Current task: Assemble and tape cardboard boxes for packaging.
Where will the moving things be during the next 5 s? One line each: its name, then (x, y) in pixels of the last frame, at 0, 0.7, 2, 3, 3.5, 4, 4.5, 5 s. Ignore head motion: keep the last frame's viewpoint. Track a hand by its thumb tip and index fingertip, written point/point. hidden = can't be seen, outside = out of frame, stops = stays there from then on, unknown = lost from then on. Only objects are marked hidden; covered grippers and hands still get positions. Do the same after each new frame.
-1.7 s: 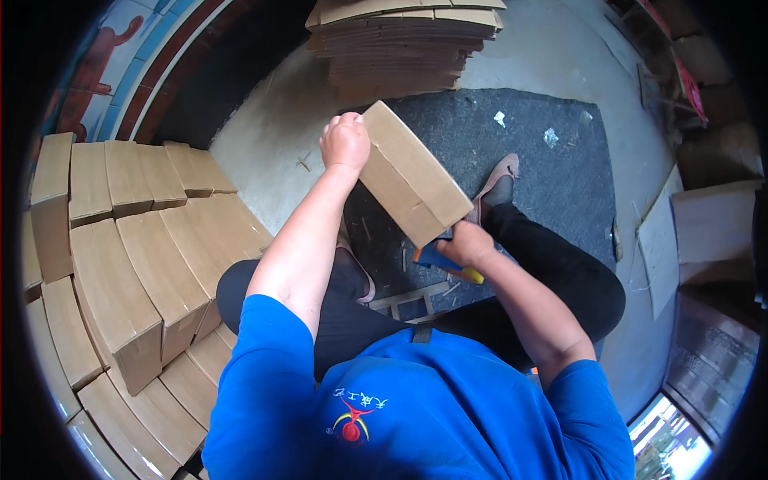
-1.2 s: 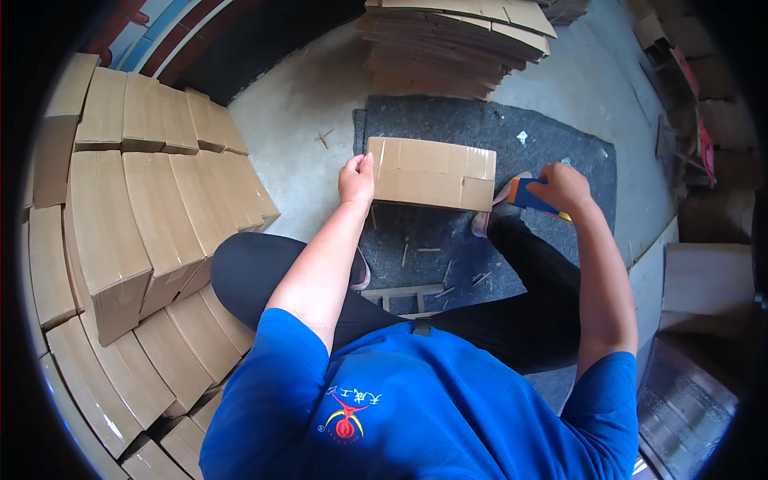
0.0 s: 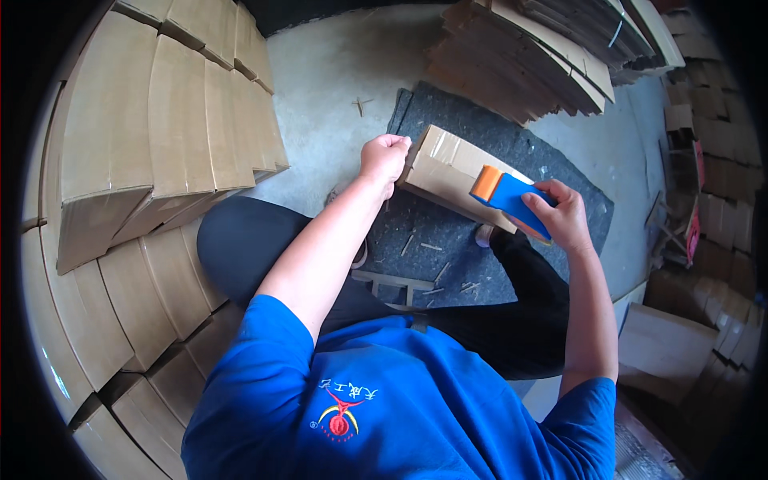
taped cardboard box: (468, 182) (452, 182) (477, 180) (477, 180) (480, 183) (475, 178) (483, 120) hidden
blue and orange tape dispenser: (514, 199) (477, 172) (554, 221) (541, 223) (528, 250) (527, 252) (566, 251) hidden
left hand: (411, 139)/(411, 144) (389, 162)/(368, 165) (512, 223)/(518, 180) (497, 231)/(516, 182) (506, 211)/(520, 178) (443, 163)/(405, 142) (460, 117)/(404, 73) unknown
right hand: (525, 197)/(530, 190) (488, 176)/(500, 172) (551, 225)/(555, 218) (508, 220)/(511, 211) (518, 232)/(520, 231) (511, 209)/(519, 213) (561, 166)/(559, 168) unknown

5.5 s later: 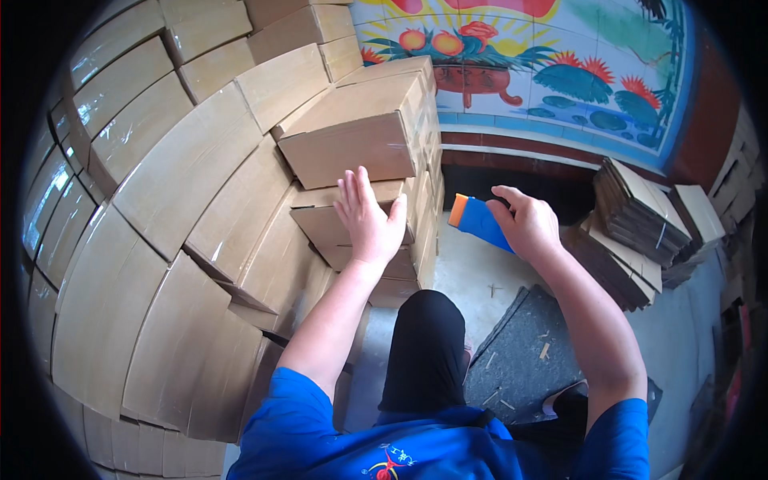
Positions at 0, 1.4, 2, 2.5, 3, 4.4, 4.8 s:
blue and orange tape dispenser: (484, 222) (612, 405) (588, 427) stops
bundle of flattened boxes: (642, 210) (642, 210) (642, 210) (636, 203) (635, 199) (635, 233) (634, 240)
white plastic strap: (661, 230) (661, 230) (661, 230) (661, 230) (668, 215) (650, 225) (652, 191)
left hand: (399, 199)/(358, 168) (591, 332)/(599, 321) (593, 320)/(600, 308) (603, 271)/(604, 261) (599, 270)/(601, 263) (618, 283)/(626, 254) (622, 288)/(628, 263)
right hand: (490, 204)/(497, 193) (600, 419)/(619, 412) (623, 286)/(628, 279) (622, 228)/(609, 237) (624, 211)/(618, 213) (676, 309)/(681, 304) (672, 189)/(672, 196)

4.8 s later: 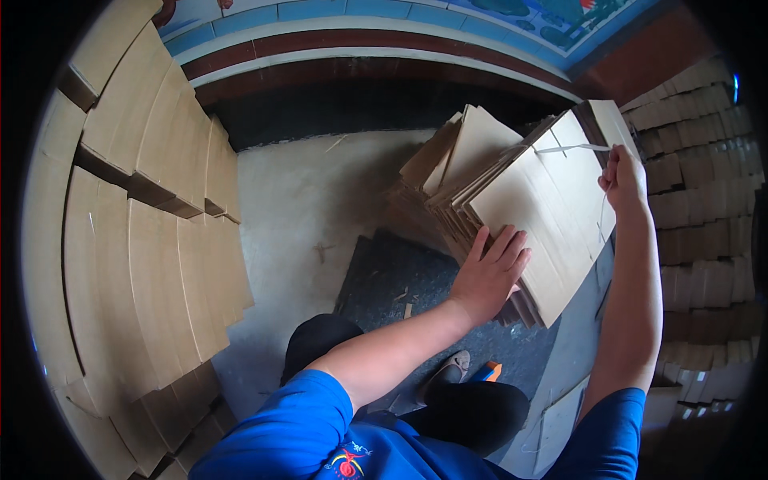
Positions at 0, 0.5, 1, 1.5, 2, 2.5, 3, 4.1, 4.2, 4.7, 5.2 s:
bundle of flattened boxes: (540, 216) (541, 210) (532, 218) (544, 224) (531, 212) (519, 202) (535, 241) (541, 323) (524, 321) stops
white plastic strap: (588, 149) (361, 174) (290, 282) (579, 354) hidden hidden hidden hidden hidden hidden hidden
small stack of flattened boxes: hidden hidden hidden hidden hidden hidden hidden hidden hidden (545, 327) (512, 337)
left hand: (515, 286)/(526, 251) (522, 287)/(535, 250) (510, 283)/(525, 250) (518, 264)/(534, 236) (503, 203)/(494, 182) (462, 155)/(445, 157) (476, 221)/(458, 203) (518, 299)/(500, 284) (507, 300)/(491, 293) (514, 334)/(499, 336) (465, 354)/(461, 347)
right hand: (614, 144)/(614, 158) (238, 191)/(248, 197) (108, 421)/(132, 426) outside/(556, 479) (442, 458)/(439, 458) (527, 273)/(496, 258) (529, 294)/(508, 277) (483, 359)/(468, 352) (503, 375)/(492, 370) (534, 358)/(521, 360) (521, 377)/(512, 370)

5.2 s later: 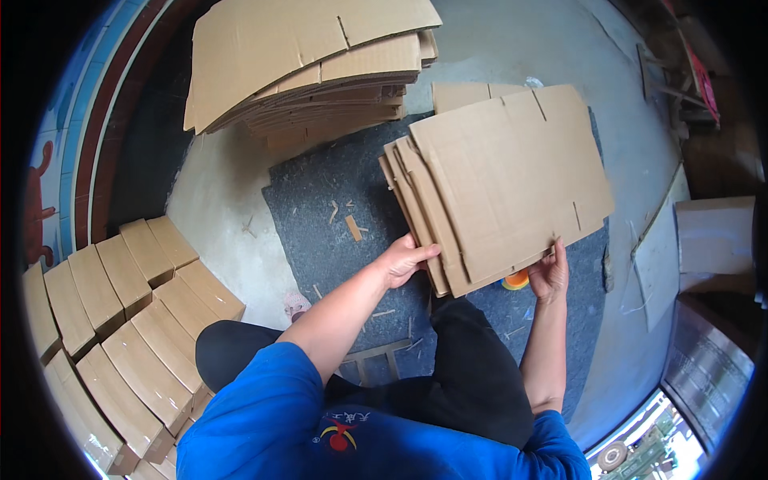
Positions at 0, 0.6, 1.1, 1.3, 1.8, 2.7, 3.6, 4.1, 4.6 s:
small stack of flattened boxes: (504, 186) (346, 248) (352, 242) (361, 249) stops
folding cardboard box: hidden hidden (349, 227) (343, 223) (305, 284) (302, 278) (326, 307) (329, 289) (333, 284)
left hand: (440, 247)/(443, 233) (389, 361)/(387, 355) (309, 271)/(296, 263) (309, 277)/(297, 269) (312, 329)/(295, 297) (285, 259)/(298, 251) (323, 357)/(327, 339) (363, 325)/(347, 297) (333, 259)/(328, 227)
right hand: (559, 238)/(545, 228) (401, 245)/(402, 218) (404, 211)/(422, 180) (401, 258)/(413, 235) (396, 258)/(403, 224) (288, 293)/(324, 259) (360, 248)/(375, 243) (354, 248)/(369, 240) (359, 254)/(372, 246)

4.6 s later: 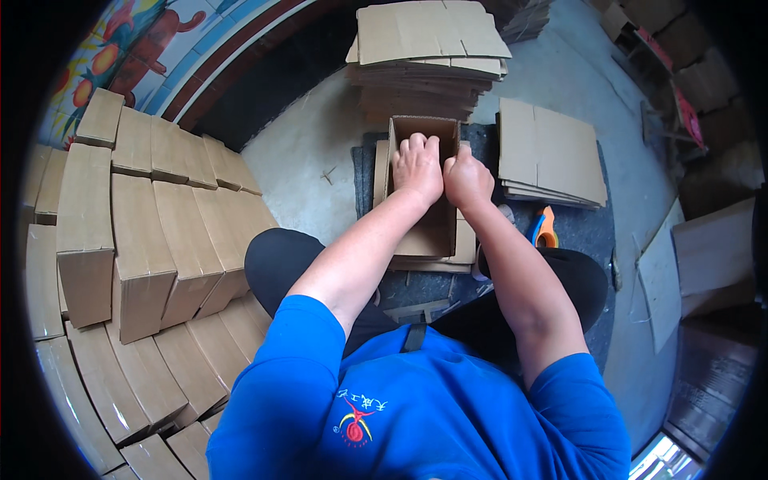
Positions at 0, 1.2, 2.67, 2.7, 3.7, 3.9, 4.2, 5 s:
left hand: (433, 162)/(436, 140) (421, 187)/(407, 162) (430, 160)/(429, 136) (430, 160)/(429, 136) (434, 153)/(426, 128) (436, 157)/(427, 130) (434, 163)/(428, 132) (443, 183)/(433, 142)
right hand: (454, 158)/(460, 162) (418, 180)/(419, 157) (417, 267)/(429, 223) (418, 266)/(426, 224) (420, 270)/(421, 225) (420, 270)/(422, 226) (419, 267)/(419, 229) (426, 260)/(417, 238)

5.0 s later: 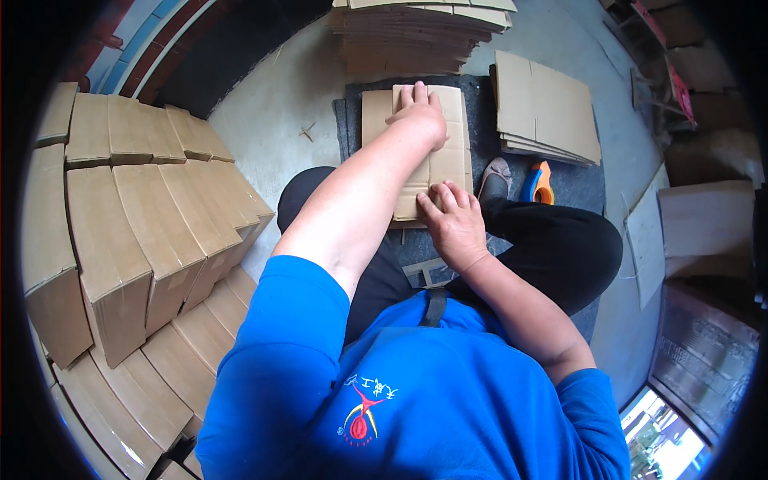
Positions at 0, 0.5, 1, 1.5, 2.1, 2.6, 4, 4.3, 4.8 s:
blue and orange tape dispenser: (539, 185) (544, 185) (548, 184) (538, 185) (591, 161) (555, 150) (472, 91) (475, 92) (519, 96)
folding cardboard box: (428, 154) (428, 151) (422, 137) (423, 136) (420, 123) (420, 123) (429, 166) (425, 155) (422, 155)
left hand: (445, 134)/(432, 90) (453, 160)/(434, 110) (415, 155)/(420, 115) (420, 161)/(423, 122) (533, 93)/(540, 123) (469, 71)/(513, 122) (383, 143)/(375, 136) (423, 91)/(416, 91) (430, 92)/(419, 97)
right hand: (434, 218)/(423, 195) (539, 232)/(551, 199) (556, 199)/(555, 197) (531, 197)/(536, 205) (618, 194)/(592, 168) (594, 177)/(578, 170) (490, 93)/(509, 107) (491, 93)/(507, 109) (532, 103)/(551, 114)

